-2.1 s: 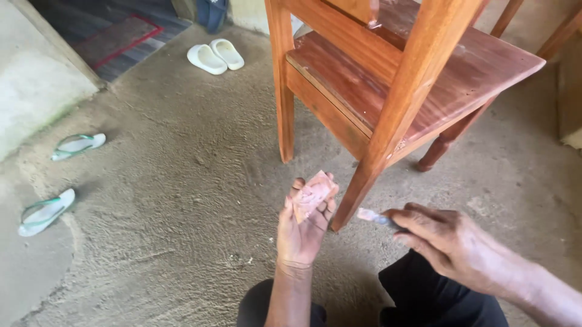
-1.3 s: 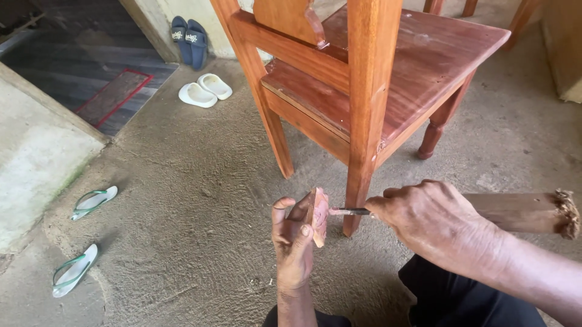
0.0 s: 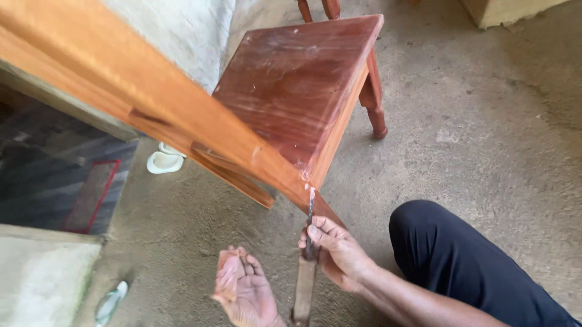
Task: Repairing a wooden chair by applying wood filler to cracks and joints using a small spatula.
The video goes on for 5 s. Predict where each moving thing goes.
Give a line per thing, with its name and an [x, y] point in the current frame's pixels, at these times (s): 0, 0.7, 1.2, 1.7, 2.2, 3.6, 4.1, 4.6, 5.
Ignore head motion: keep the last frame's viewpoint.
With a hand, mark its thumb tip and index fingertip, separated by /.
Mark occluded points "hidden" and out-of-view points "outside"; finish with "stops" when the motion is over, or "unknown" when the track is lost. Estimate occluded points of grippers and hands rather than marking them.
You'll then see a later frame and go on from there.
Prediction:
wooden chair with backrest: [277, 109] [277, 109] [287, 120] [285, 123] [289, 120] [283, 123] [286, 122] [284, 125] [282, 121]
narrow spatula with wooden handle: [308, 256] [299, 252] [297, 253] [300, 258] [300, 261] [308, 259] [315, 260] [306, 259] [316, 268]
small wood block with pink filler: [228, 275] [149, 161] [168, 164] [166, 167] [173, 164] [166, 165] stops
left hand: [212, 293]/[221, 260] [141, 175]/[154, 159] [169, 155]/[167, 141] [163, 159]/[164, 141] [164, 158]/[172, 138] [149, 161]/[169, 126] [149, 163]/[166, 128] [149, 166]/[162, 130] [147, 164]/[164, 125]
right hand: [312, 229]/[310, 228] [310, 219]/[309, 222] [307, 221]/[307, 226] [307, 223]/[308, 229] [306, 229]/[307, 234] [310, 225]/[311, 232] [316, 227]/[318, 234] [309, 223]/[311, 229] [312, 234]/[315, 239]

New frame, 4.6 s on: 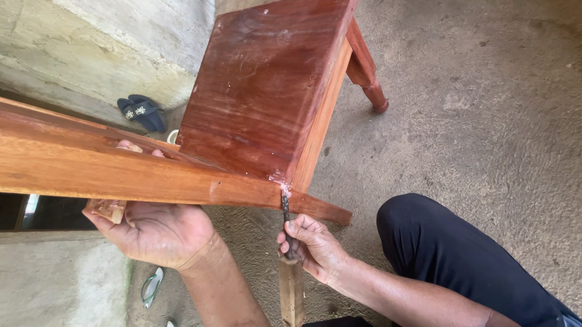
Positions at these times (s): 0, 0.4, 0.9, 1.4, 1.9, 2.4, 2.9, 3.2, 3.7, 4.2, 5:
wooden chair with backrest: [255, 118] [250, 115] [241, 121] [240, 124] [240, 124] [242, 118] [242, 121] [241, 122] [238, 126] stops
narrow spatula with wooden handle: [290, 262] [300, 270] [370, 255] [352, 231] [356, 225] [356, 220] [354, 226] [351, 229] [358, 234] [351, 241] [350, 245]
small wood block with pink filler: [107, 210] [104, 210] [98, 192] [84, 207] [84, 212] [91, 215] [91, 216] [88, 220] [86, 227] stops
left hand: [84, 213]/[93, 168] [77, 216]/[91, 164] [76, 224]/[83, 193] [61, 242]/[65, 232] [58, 249]/[67, 233] [79, 249]/[69, 231] [79, 252]/[74, 234] [77, 257]/[70, 238] [61, 267]/[66, 242] [68, 266]/[72, 241] [68, 265]/[77, 238]
right hand: [290, 223]/[294, 230] [294, 235]/[297, 241] [321, 215]/[326, 232] [303, 212]/[313, 223] [304, 206]/[314, 218] [301, 201]/[313, 215] [298, 206]/[312, 219] [291, 209]/[308, 222] [304, 213]/[317, 226] [292, 217]/[309, 231] [295, 219]/[310, 234]

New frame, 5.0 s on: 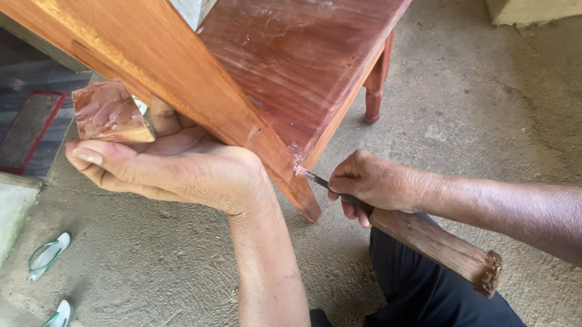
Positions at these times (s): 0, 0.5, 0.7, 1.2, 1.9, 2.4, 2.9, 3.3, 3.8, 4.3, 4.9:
wooden chair with backrest: [280, 74] [278, 74] [280, 73] [283, 73] [281, 72] [278, 75] [275, 75] [270, 76] [269, 78] [272, 76] [264, 79]
narrow spatula with wooden handle: [385, 222] [384, 222] [387, 220] [390, 222] [399, 215] [382, 227] [378, 225] [380, 224] [381, 234] [373, 229] [391, 237]
left hand: [85, 150]/[84, 125] [74, 149]/[73, 125] [79, 150]/[78, 126] [84, 149]/[87, 122] [87, 157]/[92, 127] [77, 150]/[73, 126] [89, 143]/[82, 122] [87, 144]/[79, 124] [85, 142]/[76, 123] [87, 141]/[78, 122] [83, 142]/[73, 124]
right hand: [329, 185]/[338, 205] [333, 185]/[339, 203] [331, 181]/[339, 200] [336, 186]/[346, 204] [342, 177]/[347, 196] [335, 185]/[337, 203] [331, 184]/[333, 201] [324, 179]/[331, 199] [337, 187]/[336, 206] [331, 182]/[332, 201] [352, 182]/[347, 201]

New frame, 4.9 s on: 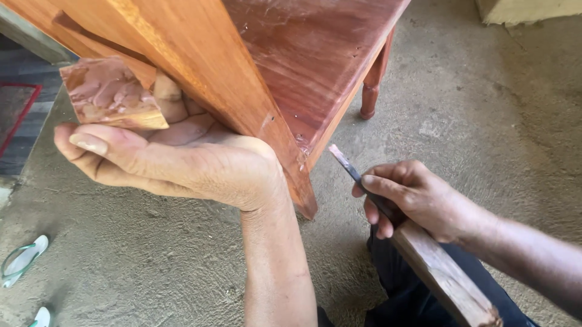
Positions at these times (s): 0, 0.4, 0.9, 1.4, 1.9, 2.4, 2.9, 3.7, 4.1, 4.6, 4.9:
wooden chair with backrest: [286, 64] [311, 57] [325, 61] [309, 74] [303, 58] [317, 53] [302, 60] [264, 77] stops
narrow spatula with wooden handle: [406, 236] [436, 218] [417, 205] [412, 226] [338, 204] [330, 192] stops
small wood block with pink filler: [111, 94] [117, 111] [121, 105] [113, 97] [99, 83] [132, 90] [120, 110] [18, 154] [18, 173] [19, 153] [15, 164]
left hand: [77, 132]/[59, 111] [107, 157]/[104, 101] [103, 154]/[85, 80] [79, 141]/[62, 107] [81, 148]/[67, 84] [129, 127]/[120, 62] [138, 135]/[132, 82] [162, 195]/[160, 167] [158, 203]/[157, 176] stops
right hand: [365, 179]/[358, 199] [406, 174]/[389, 186] [363, 187]/[359, 185] [363, 196]/[364, 207] [329, 200]/[329, 197] [321, 192]/[318, 189] [319, 192]/[317, 189] [326, 193]/[326, 191] [321, 191]/[322, 189] [326, 193]/[327, 193] [321, 189]/[322, 190]

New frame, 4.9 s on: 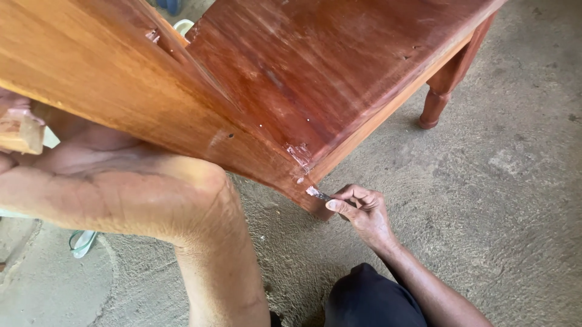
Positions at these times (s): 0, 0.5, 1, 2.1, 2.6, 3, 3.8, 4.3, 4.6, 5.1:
wooden chair with backrest: [292, 66] [292, 62] [296, 64] [316, 60] [313, 64] [319, 49] [269, 73] [287, 74] stops
narrow spatula with wooden handle: [341, 206] [349, 211] [343, 202] [445, 230] [554, 53] [549, 27] [517, 161] [525, 171] [529, 177] [536, 185]
small wood block with pink filler: [20, 124] [16, 109] outside [20, 117] outside [28, 134] outside [72, 236] [148, 238] [175, 221]
left hand: [150, 179]/[159, 152] [146, 181]/[156, 155] [30, 171]/[66, 112] outside/[1, 122] outside outside outside [54, 258]/[76, 240] [136, 254]/[148, 236] [164, 233]/[178, 216]
right hand: [330, 203]/[332, 203] [338, 210]/[338, 206] [329, 201]/[331, 200] [450, 195]/[435, 198] outside/[568, 1] outside [502, 105]/[489, 136] unknown

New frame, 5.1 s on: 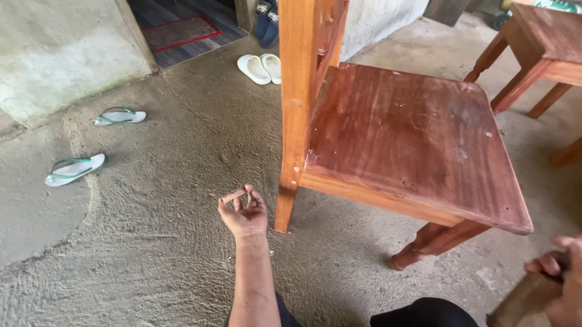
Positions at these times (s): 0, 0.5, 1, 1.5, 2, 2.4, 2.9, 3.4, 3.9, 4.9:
wooden chair with backrest: [382, 141] [385, 159] [419, 181] [392, 155] stops
narrow spatula with wooden handle: [532, 295] [526, 260] [468, 225] [385, 175] [374, 178] [367, 189] [371, 182] [409, 188] [407, 211] [417, 209]
small wood block with pink filler: [234, 195] [234, 194] [219, 192] [242, 186] [247, 185] [245, 184] [247, 184] [230, 178] [268, 187] [279, 187]
left hand: [219, 200]/[236, 193] [217, 199]/[236, 189] [204, 195]/[224, 187] [223, 187]/[242, 177] [229, 188]/[247, 179] [227, 186]/[246, 177] [230, 186]/[249, 177] [203, 181]/[229, 163] [234, 190]/[255, 167] [272, 191]/[260, 169]
right hand: [559, 249]/[553, 248] [524, 221]/[515, 226] [541, 271]/[531, 258] [359, 183]/[355, 176] [341, 180]/[342, 175] [338, 184]/[345, 187] [344, 185]/[354, 186] [388, 187]/[384, 184] [351, 218]/[340, 191] [359, 207]/[353, 196]

